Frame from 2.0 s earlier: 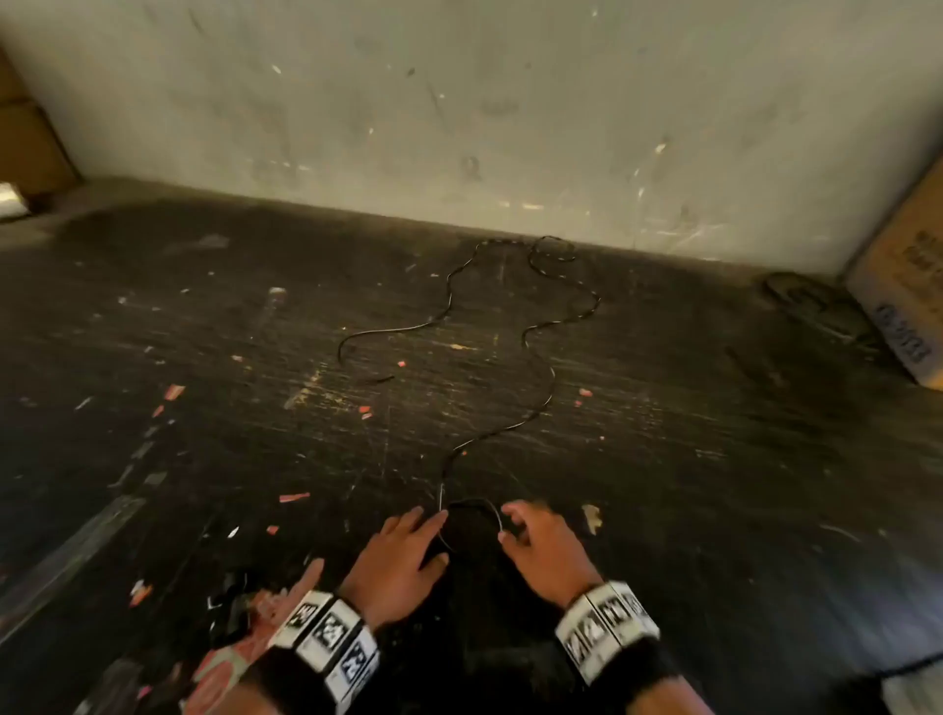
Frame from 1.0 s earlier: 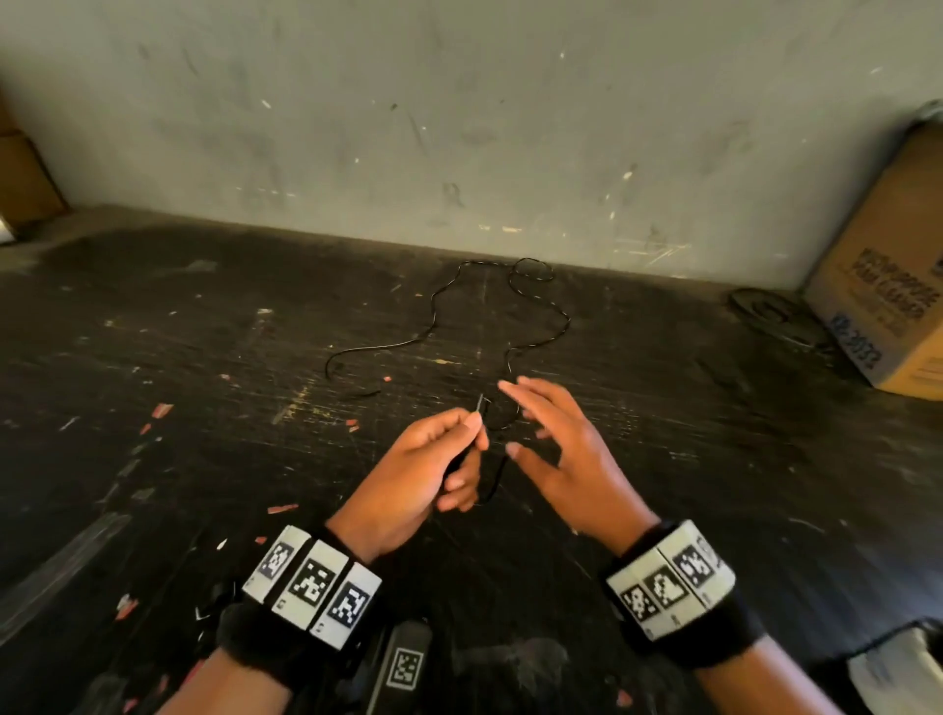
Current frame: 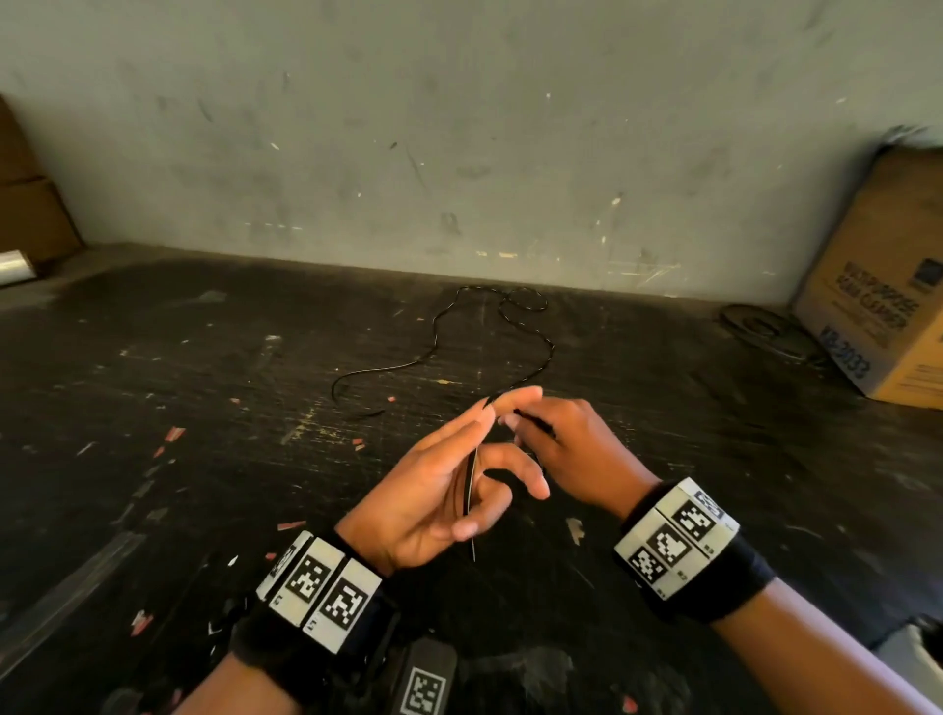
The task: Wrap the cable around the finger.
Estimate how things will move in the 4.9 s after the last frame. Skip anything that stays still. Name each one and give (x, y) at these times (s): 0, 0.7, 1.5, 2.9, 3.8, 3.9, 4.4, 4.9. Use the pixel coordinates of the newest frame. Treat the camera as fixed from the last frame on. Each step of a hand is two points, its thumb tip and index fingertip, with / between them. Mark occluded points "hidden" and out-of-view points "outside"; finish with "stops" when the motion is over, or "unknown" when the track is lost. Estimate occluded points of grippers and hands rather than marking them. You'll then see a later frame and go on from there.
thin black cable: (536, 372) (447, 462) (501, 433) (441, 443) (455, 466) (454, 455) (428, 358) (490, 420)
left hand: (487, 412)/(538, 391) (457, 395)/(438, 338) (501, 493)/(524, 424) (423, 383)/(480, 337) (462, 414)/(525, 396) (456, 395)/(528, 375) (405, 261)/(423, 232) (488, 408)/(529, 396)
right hand: (509, 420)/(493, 424) (472, 561)/(467, 563) (540, 328)/(558, 325) (485, 387)/(496, 409) (498, 347)/(519, 343) (492, 344)/(514, 353) (426, 492)/(434, 509) (549, 348)/(570, 346)

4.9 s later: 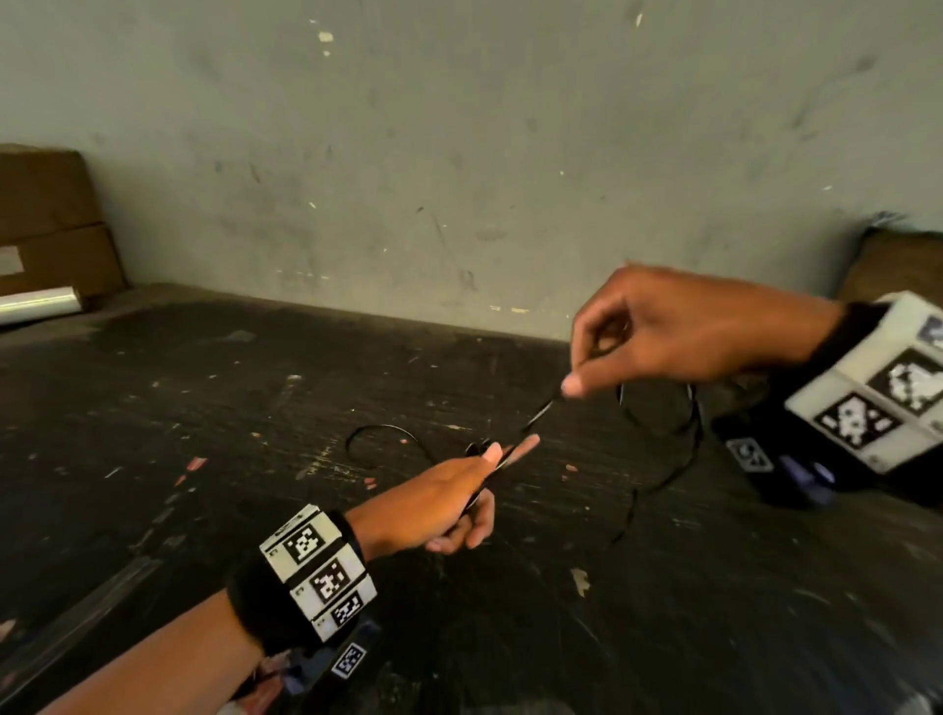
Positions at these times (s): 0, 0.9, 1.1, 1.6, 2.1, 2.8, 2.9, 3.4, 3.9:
thin black cable: (501, 460) (440, 385) (433, 395) (377, 373) (396, 382) (390, 366) (418, 391) (481, 458) (453, 368)
left hand: (503, 444)/(539, 437) (458, 334)/(438, 301) (452, 334)/(407, 295) (358, 311)/(397, 326) (393, 306)/(370, 280) (443, 357)/(397, 299) (469, 394)/(445, 330) (523, 489)/(550, 418) (473, 297)/(458, 259)
right hand: (559, 392)/(577, 391) (442, 519)/(428, 514) (438, 531)/(422, 513) (469, 527)/(450, 518) (488, 496)/(483, 511) (469, 535)/(443, 509) (472, 485)/(473, 485) (567, 345)/(613, 337) (463, 463)/(462, 475)

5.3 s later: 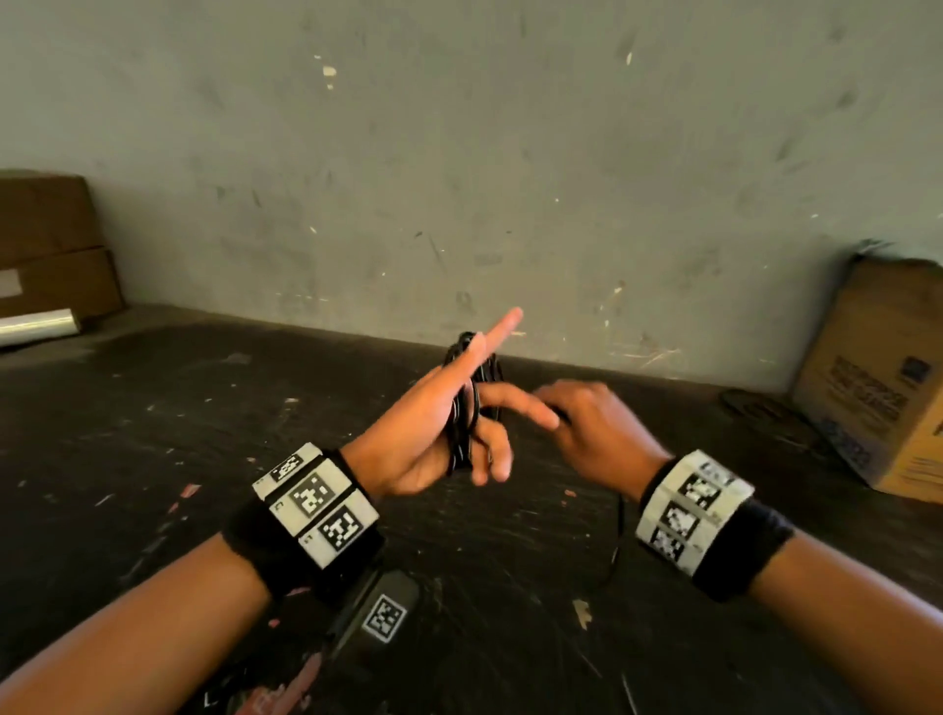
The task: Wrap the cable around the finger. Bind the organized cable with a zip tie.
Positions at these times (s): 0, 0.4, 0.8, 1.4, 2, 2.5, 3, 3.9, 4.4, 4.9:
thin black cable: (463, 413) (466, 399) (481, 404) (510, 475) (497, 400) (475, 412) (501, 451) (492, 423) (450, 478) (276, 574)
left hand: (486, 343)/(527, 313) (479, 333)/(471, 303) (490, 343)/(483, 314) (534, 435)/(557, 419) (524, 333)/(540, 284) (520, 403)/(521, 349) (545, 447)/(584, 406) (540, 424)/(561, 390) (463, 409)/(480, 508) (270, 485)/(272, 566)
right hand: (526, 405)/(522, 414) (480, 492)/(478, 496) (495, 505)/(499, 519) (555, 436)/(567, 433) (534, 424)/(523, 442) (512, 460)/(518, 475) (557, 340)/(583, 372) (486, 497)/(491, 522) (457, 456)/(439, 441) (283, 492)/(296, 526)

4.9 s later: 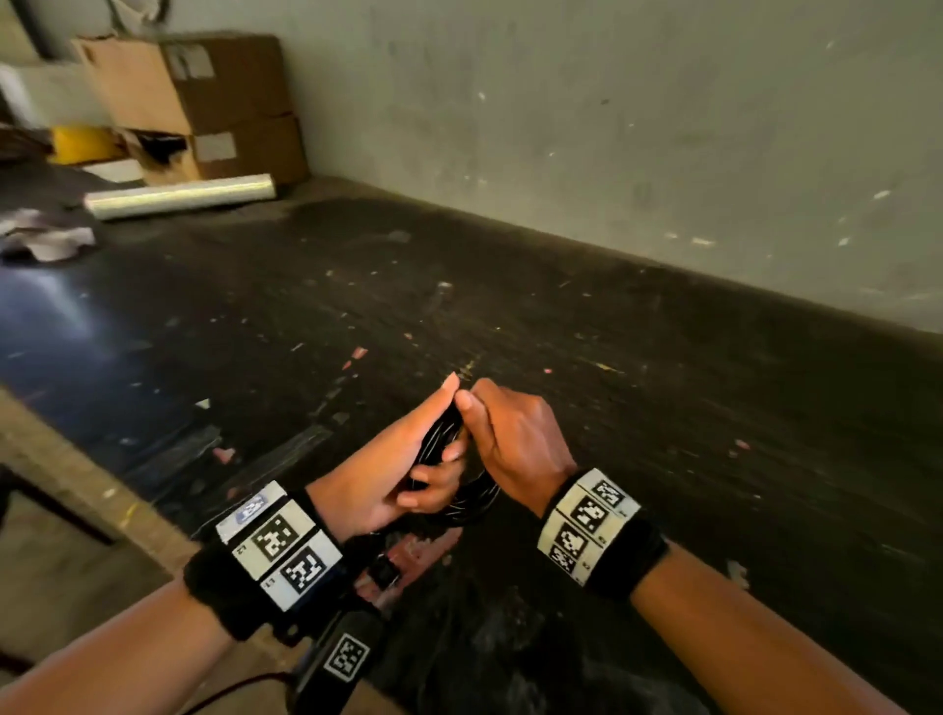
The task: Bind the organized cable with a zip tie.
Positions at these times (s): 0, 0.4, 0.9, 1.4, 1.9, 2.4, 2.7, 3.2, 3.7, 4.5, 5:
thin black cable: (454, 464) (344, 475) (279, 472) (312, 481) (425, 455) (523, 459) (573, 445) (599, 456) (601, 441) (577, 422) (586, 398)
short black cable tie strap: hidden hidden (381, 518) (386, 478) (467, 418) (567, 387) (706, 390) (637, 430) (629, 383) (620, 360) (663, 373)
left hand: (455, 375)/(452, 456) (352, 418)/(359, 450) (290, 428)/(282, 443) (337, 440)/(317, 449) (455, 421)/(446, 434) (535, 389)/(535, 406) (571, 378)/(568, 392) (591, 381)/(591, 396) (606, 370)/(586, 396) (593, 361)/(585, 383) (576, 403)/(589, 385)
right hand: (470, 387)/(470, 419) (349, 417)/(369, 448) (413, 471)/(410, 478) (396, 482)/(392, 473) (472, 420)/(466, 423) (575, 405)/(575, 390) (687, 397)/(710, 382) (626, 444)/(630, 437) (626, 415)/(614, 404) (619, 370)/(641, 364) (656, 374)/(652, 361)

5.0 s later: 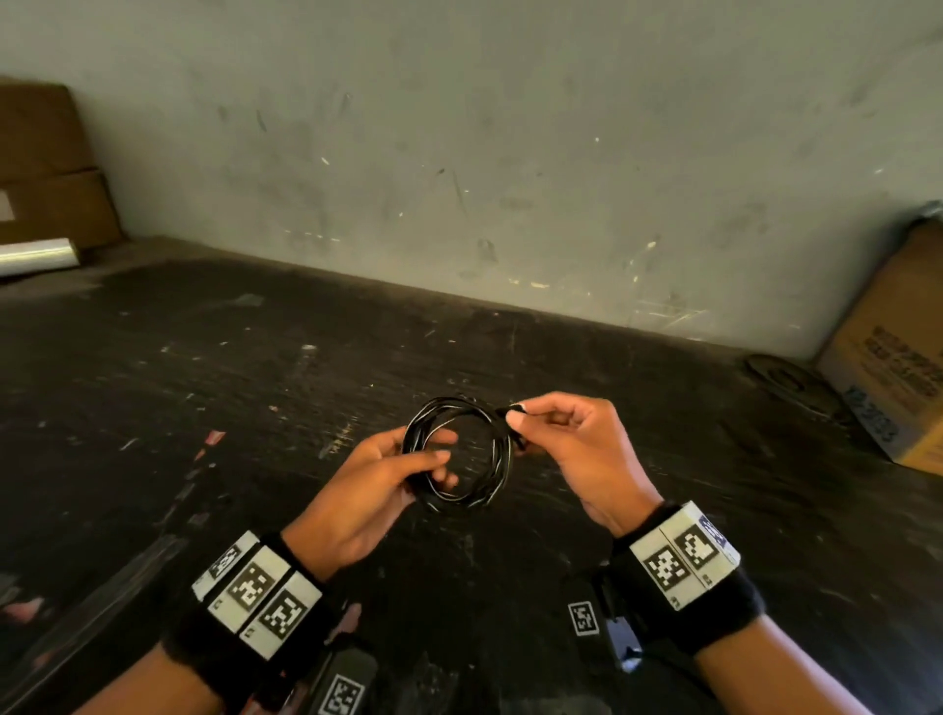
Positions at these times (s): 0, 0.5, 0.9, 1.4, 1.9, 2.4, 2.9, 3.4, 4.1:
thin black cable: (457, 453) (342, 541) (146, 681) (130, 695) (294, 622) (386, 566) (426, 571) (450, 532) (454, 568)
short black cable tie strap: (514, 420) (411, 525) (230, 667) (297, 651) (365, 634) (434, 617) (487, 617) (488, 591) (461, 650)
short black cable tie strap: (272, 688) (272, 688) (272, 688) (269, 654) (348, 563) (440, 502) (461, 537) (496, 513) (467, 538)
left hand: (448, 460)/(458, 438) (292, 482)/(307, 502) (102, 610)/(102, 633) (153, 590)/(167, 619) (328, 563)/(299, 598) (404, 486)/(404, 511) (433, 481)/(439, 495) (437, 451)/(438, 485) (447, 480)/(447, 513)
right hand: (510, 421)/(505, 411) (413, 525)/(407, 517) (289, 665)/(284, 661) (265, 651)/(261, 645) (352, 558)/(340, 567) (440, 515)/(436, 499) (445, 560)/(440, 549) (478, 521)/(472, 507) (472, 548)/(454, 542)

